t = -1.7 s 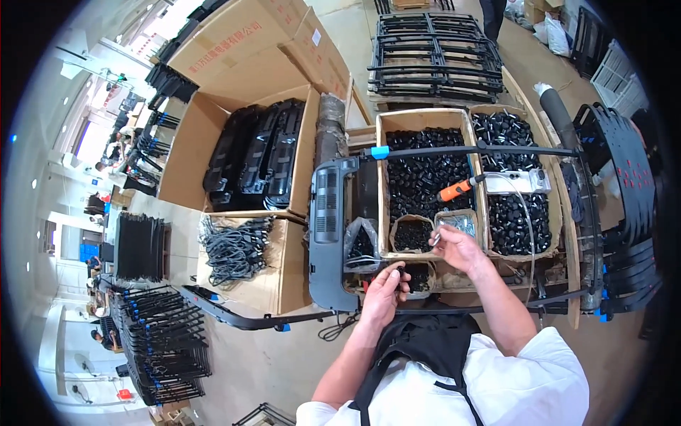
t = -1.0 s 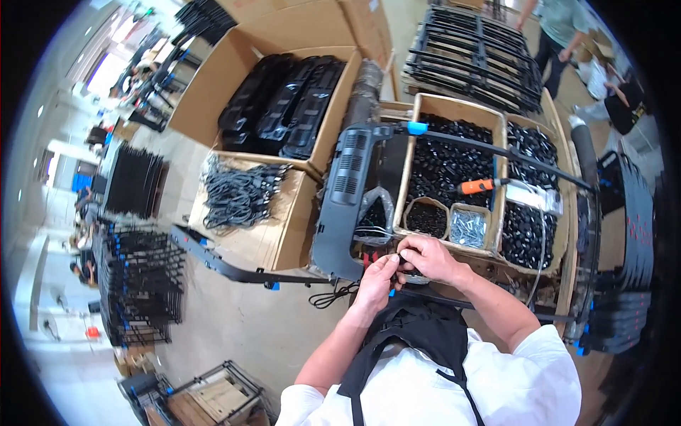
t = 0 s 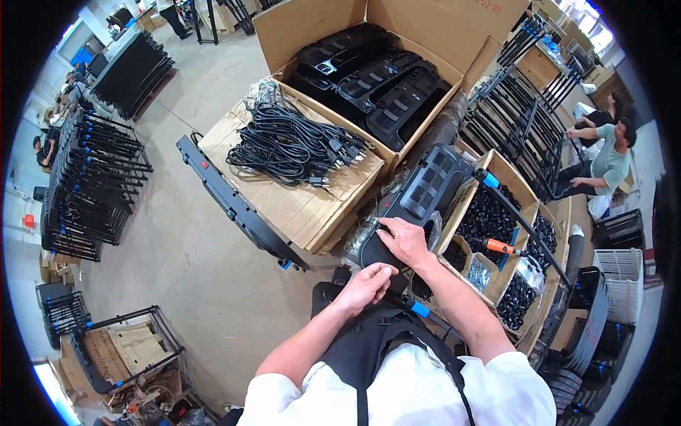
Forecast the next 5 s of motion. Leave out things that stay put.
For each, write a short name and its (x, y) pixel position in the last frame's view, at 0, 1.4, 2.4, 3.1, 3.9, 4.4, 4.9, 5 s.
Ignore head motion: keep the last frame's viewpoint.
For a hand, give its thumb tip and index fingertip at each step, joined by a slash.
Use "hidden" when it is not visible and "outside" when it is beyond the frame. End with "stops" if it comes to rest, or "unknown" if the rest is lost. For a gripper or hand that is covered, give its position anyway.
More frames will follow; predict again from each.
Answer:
left hand: (389, 270)/(397, 275) (413, 243)/(422, 251) (403, 255)/(410, 259) (407, 269)/(411, 273) (441, 260)/(441, 266) (441, 239)/(446, 247) (444, 244)/(451, 248) (448, 254)/(453, 259)
right hand: (381, 232)/(381, 220) (426, 254)/(426, 241) (419, 169)/(422, 163) (460, 256)/(457, 254) (435, 258)/(432, 256) (455, 254)/(452, 251) (474, 254)/(475, 248) (483, 254)/(485, 251)

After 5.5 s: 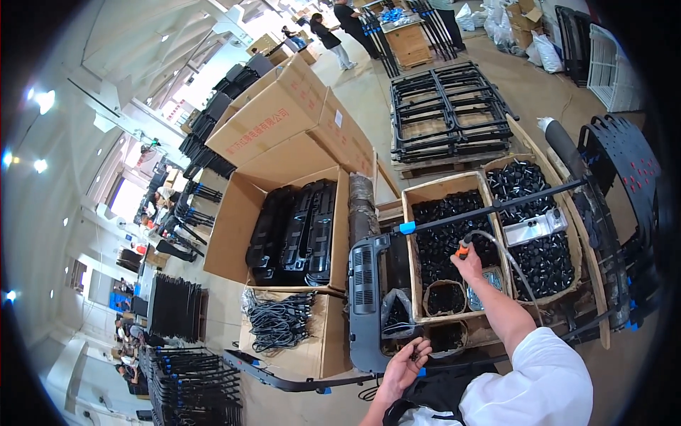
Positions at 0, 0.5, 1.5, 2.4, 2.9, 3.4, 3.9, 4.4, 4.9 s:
orange pneumatic screwdriver: (464, 249) (462, 260) (394, 329) (355, 271) (349, 248) (341, 249) (336, 249) (349, 283) (347, 281)
handful of small black screws: (413, 356) (407, 347) (394, 330) (392, 323) hidden hidden hidden (376, 299) (374, 298)
left hand: (410, 345)/(420, 339) (419, 338)/(428, 334) (382, 319)/(391, 317) (382, 314)/(392, 309) (387, 314)/(396, 314) (387, 310)/(395, 307) (379, 297)/(386, 296) (363, 290)/(370, 286) (361, 290)/(368, 284)
right hand: (454, 256)/(464, 247) (452, 267)/(458, 250) (394, 334)/(394, 313) (358, 277)/(358, 258) (350, 255)/(351, 239) (345, 259)/(344, 243) (341, 259)/(341, 245) (355, 289)/(355, 268) (353, 287)/(353, 267)

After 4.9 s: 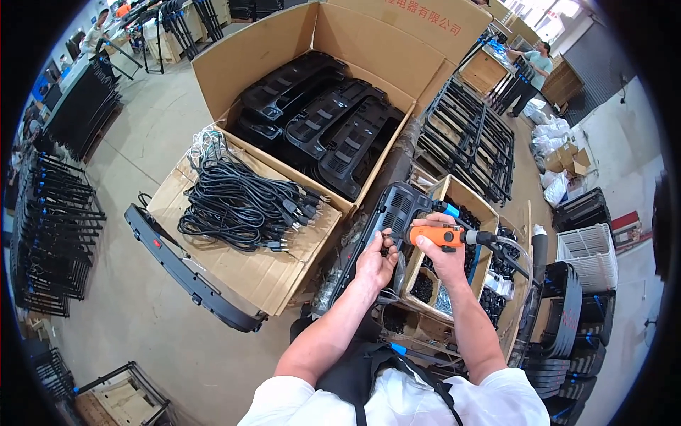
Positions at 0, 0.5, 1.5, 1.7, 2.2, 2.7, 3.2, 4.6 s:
orange pneumatic screwdriver: (439, 235) (427, 211) (413, 195) (426, 248) (426, 297) (416, 289) (399, 274) (411, 300)
handful of small black screws: (385, 250) hidden hidden hidden (364, 303) (369, 308) hidden (356, 305)
left hand: (376, 232)/(389, 232) (397, 269)/(406, 268) (377, 288)/(388, 291) (363, 287)/(375, 288) (357, 286)/(369, 286) (365, 291)/(378, 292) (371, 301)/(380, 303) (348, 289)/(358, 290)
right hand: (419, 239)/(429, 218) (408, 213)/(417, 195) (395, 209)/(401, 193) (407, 253)/(415, 230) (406, 303)/(414, 280) (394, 295)/(403, 272) (379, 280)/(386, 257) (390, 308)/(398, 283)

